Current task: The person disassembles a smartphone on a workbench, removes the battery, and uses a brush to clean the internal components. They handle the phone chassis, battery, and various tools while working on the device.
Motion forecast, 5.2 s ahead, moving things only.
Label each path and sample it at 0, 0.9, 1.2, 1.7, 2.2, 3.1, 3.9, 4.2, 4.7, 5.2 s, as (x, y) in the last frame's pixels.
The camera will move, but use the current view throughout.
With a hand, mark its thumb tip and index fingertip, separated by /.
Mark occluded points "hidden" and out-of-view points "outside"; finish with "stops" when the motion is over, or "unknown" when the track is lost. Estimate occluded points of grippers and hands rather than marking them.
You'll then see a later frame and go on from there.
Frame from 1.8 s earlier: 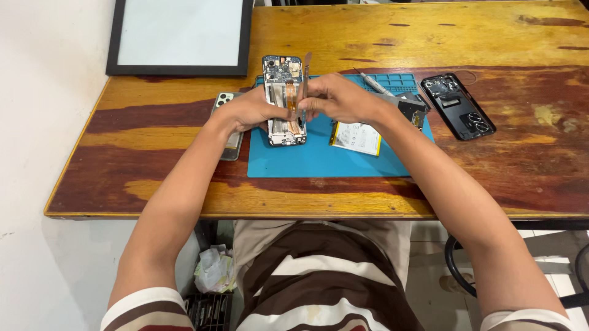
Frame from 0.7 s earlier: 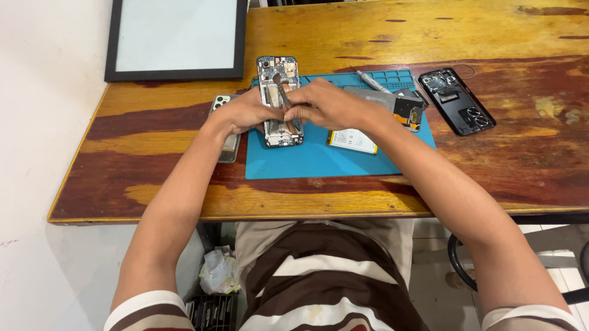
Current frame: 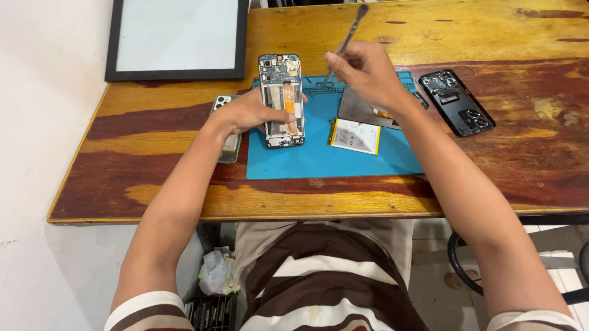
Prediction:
opened smartphone chassis: (282, 101) (285, 98) (292, 94) (291, 90) (288, 88) (280, 91) stops
metal pry tool: (345, 44) (308, 78) (314, 87) (304, 102) (308, 95) (331, 89) (298, 93) stops
left hand: (290, 121)/(300, 101) (296, 114)/(301, 100) (306, 103)/(307, 96) (307, 101)/(311, 94) (305, 94)/(306, 89) (292, 84)/(293, 86) stops
right hand: (328, 58)/(328, 68) (302, 93)/(313, 91) (311, 91)/(314, 83) (308, 94)/(312, 84) (312, 96)/(307, 91) (317, 87)/(312, 76) (304, 121)/(299, 92) (303, 121)/(298, 92) (307, 122)/(297, 94) (308, 121)/(298, 93)

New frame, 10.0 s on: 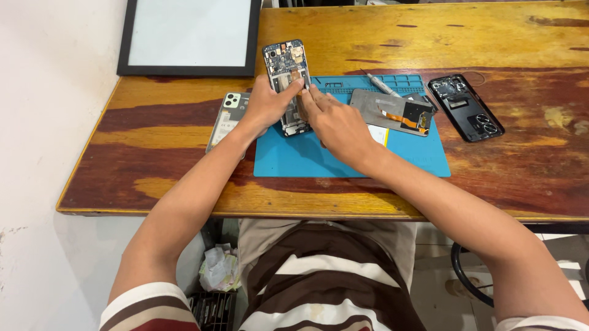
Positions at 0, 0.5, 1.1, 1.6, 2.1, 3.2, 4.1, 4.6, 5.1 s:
right hand: (320, 118)/(307, 85) (320, 115)/(308, 88) (323, 132)/(307, 91) (320, 119)/(306, 86) (316, 117)/(304, 84) (312, 109)/(306, 82) (315, 115)/(304, 85) (319, 118)/(306, 86) (320, 114)/(306, 83)

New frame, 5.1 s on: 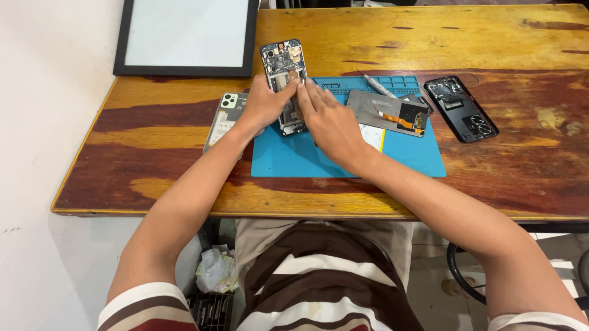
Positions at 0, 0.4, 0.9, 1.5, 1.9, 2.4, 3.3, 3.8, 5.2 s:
opened smartphone chassis: (286, 87) (286, 87) (287, 87) (287, 89) (287, 89) (287, 88) (292, 91) (304, 96) (306, 88)
metal pry tool: hidden hidden hidden hidden hidden hidden (319, 91) (320, 114) (326, 95)
left hand: (297, 82)/(300, 83) (297, 82)/(300, 86) (298, 83)/(300, 88) (297, 83)/(300, 85) (296, 83)/(299, 87) (297, 83)/(300, 85) (292, 84)/(308, 79) (298, 89)/(307, 94) (303, 87)/(318, 91)
right hand: (318, 113)/(304, 83) (312, 112)/(303, 83) (309, 111)/(303, 85) (308, 113)/(301, 88) (310, 114)/(302, 88) (308, 113)/(303, 86) (321, 89)/(324, 75) (305, 98)/(317, 92) (323, 87)/(326, 78)

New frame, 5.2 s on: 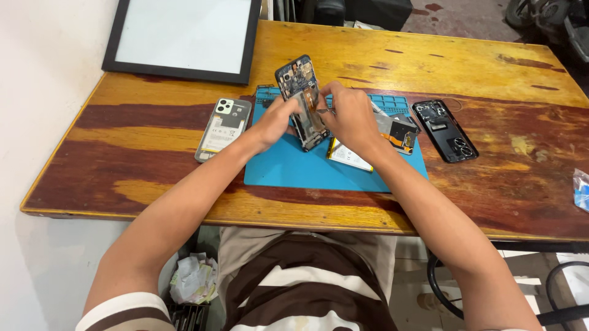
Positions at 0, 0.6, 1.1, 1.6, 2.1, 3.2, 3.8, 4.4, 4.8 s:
opened smartphone chassis: (303, 102) (295, 100) (287, 94) (291, 97) (291, 94) (291, 93) (292, 94) (290, 90) (288, 88)
metal pry tool: (323, 110) (314, 114) (319, 116) (323, 118) (329, 120) (334, 115) (332, 113) (335, 108) (344, 108)
left hand: (301, 100)/(314, 106) (307, 94)/(309, 95) (294, 78)/(304, 77) (304, 102)/(306, 90) (306, 108)/(305, 81) (308, 106)/(306, 95) (309, 109)/(307, 100) (308, 102)/(302, 89) (307, 97)/(303, 87)
right hand: (320, 102)/(324, 94) (312, 103)/(319, 95) (309, 115)/(304, 84) (327, 116)/(306, 85) (319, 123)/(318, 113) (316, 118)/(321, 113) (317, 117)/(322, 113) (318, 107)/(320, 107) (314, 101)/(320, 106)

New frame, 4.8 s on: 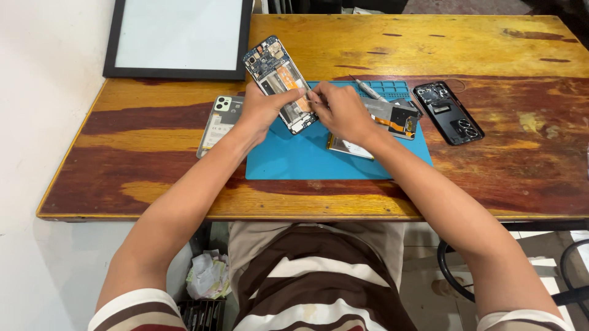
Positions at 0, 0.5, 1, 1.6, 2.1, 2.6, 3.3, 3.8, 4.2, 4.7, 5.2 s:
opened smartphone chassis: (282, 84) (278, 88) (284, 100) (297, 99) (299, 103) (285, 101) (300, 99) (301, 97) (305, 104) stops
metal pry tool: (318, 99) (379, 84) (410, 111) (404, 116) stops
phone display panel with orange flex cable: (388, 118) (388, 118) (388, 118) (369, 93) (348, 76) (286, 110) (301, 112) (303, 109) (286, 101) (289, 103) (303, 108)
left hand: (301, 92)/(297, 82) (294, 85)/(286, 77) (270, 66)/(295, 80) (277, 73)/(292, 81) (285, 70)/(295, 75) (236, 64)/(281, 55) (270, 67)/(288, 52) (274, 68)/(288, 50) (297, 83)/(300, 57) (300, 94)/(304, 58) (300, 88)/(293, 63)
right hand: (309, 95)/(315, 100) (385, 86)/(382, 80) (397, 100)/(394, 88) (375, 79)/(380, 80) (395, 37)/(357, 57) (317, 100)/(321, 81) (313, 110)/(319, 88) (313, 101)/(317, 88) (305, 108)/(309, 77) (302, 112)/(305, 73) (304, 118)/(304, 90)

